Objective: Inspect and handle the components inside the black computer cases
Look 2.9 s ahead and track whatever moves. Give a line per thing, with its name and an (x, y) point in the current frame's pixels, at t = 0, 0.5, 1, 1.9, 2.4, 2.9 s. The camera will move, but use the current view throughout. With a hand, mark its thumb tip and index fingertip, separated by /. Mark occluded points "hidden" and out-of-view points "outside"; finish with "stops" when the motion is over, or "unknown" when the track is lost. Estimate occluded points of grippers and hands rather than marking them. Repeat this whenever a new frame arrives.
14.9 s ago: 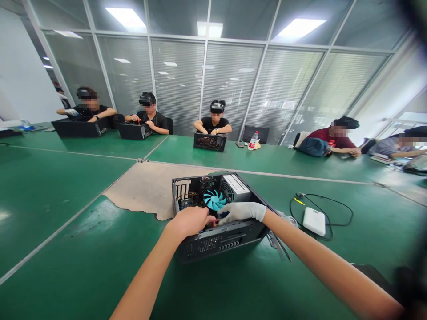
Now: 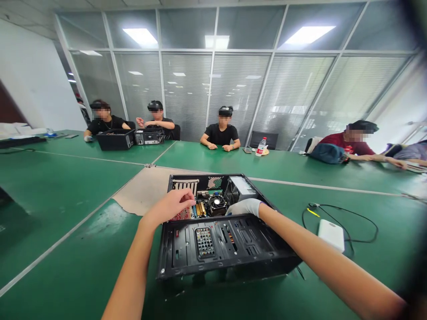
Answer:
black computer case with red motherboard: (220, 229) (221, 226) (224, 224) (228, 230) (151, 221) (25, 182)
left hand: (195, 202)/(191, 204) (202, 202)/(199, 203) (200, 199)/(203, 192) (243, 265)/(235, 236) (201, 281)/(194, 245) (244, 243)/(257, 240)
right hand: (227, 214)/(228, 213) (228, 225)/(224, 220) (219, 203)/(213, 195) (246, 186)/(244, 182) (214, 213)/(209, 209) (150, 253)/(140, 251)

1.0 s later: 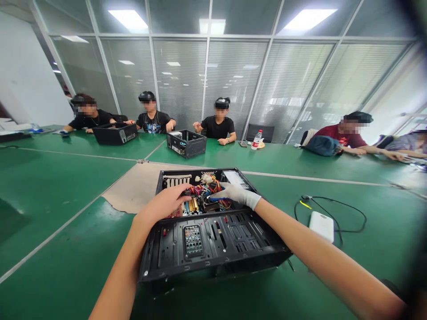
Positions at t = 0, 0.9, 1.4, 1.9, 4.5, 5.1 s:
black computer case with red motherboard: (212, 222) (213, 232) (115, 229) outside stops
left hand: (189, 197)/(192, 189) (230, 264)/(223, 234) (184, 283)/(179, 246) (222, 250)/(238, 245) (196, 228)/(201, 232) (208, 203)/(209, 200)
right hand: (209, 200)/(204, 192) (237, 181)/(235, 178) (203, 210)/(199, 206) (135, 254)/(125, 253) unknown

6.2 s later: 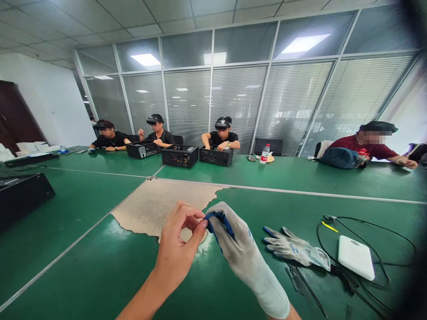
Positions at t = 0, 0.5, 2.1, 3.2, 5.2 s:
left hand: (203, 219)/(206, 221) (200, 221)/(205, 219) (196, 227)/(199, 234) (202, 223)/(208, 227) (195, 218)/(199, 227)
right hand: (212, 222)/(208, 225) (212, 221)/(209, 227) (207, 227)/(203, 234) (212, 226)/(212, 232) (201, 229)/(206, 229)

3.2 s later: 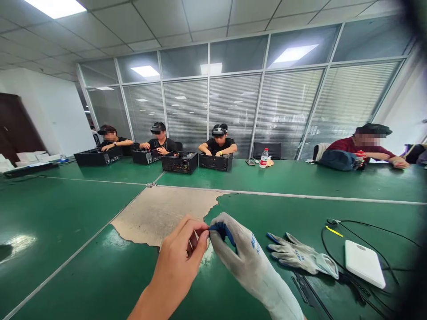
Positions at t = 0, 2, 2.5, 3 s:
black computer case with blue fan: (215, 162) (215, 162) (238, 190) (234, 217)
left hand: (205, 231)/(211, 235) (198, 226)/(201, 235) unknown
right hand: (215, 234)/(215, 241) (204, 237)/(209, 238) (235, 207)/(234, 200) (233, 222)/(237, 218)

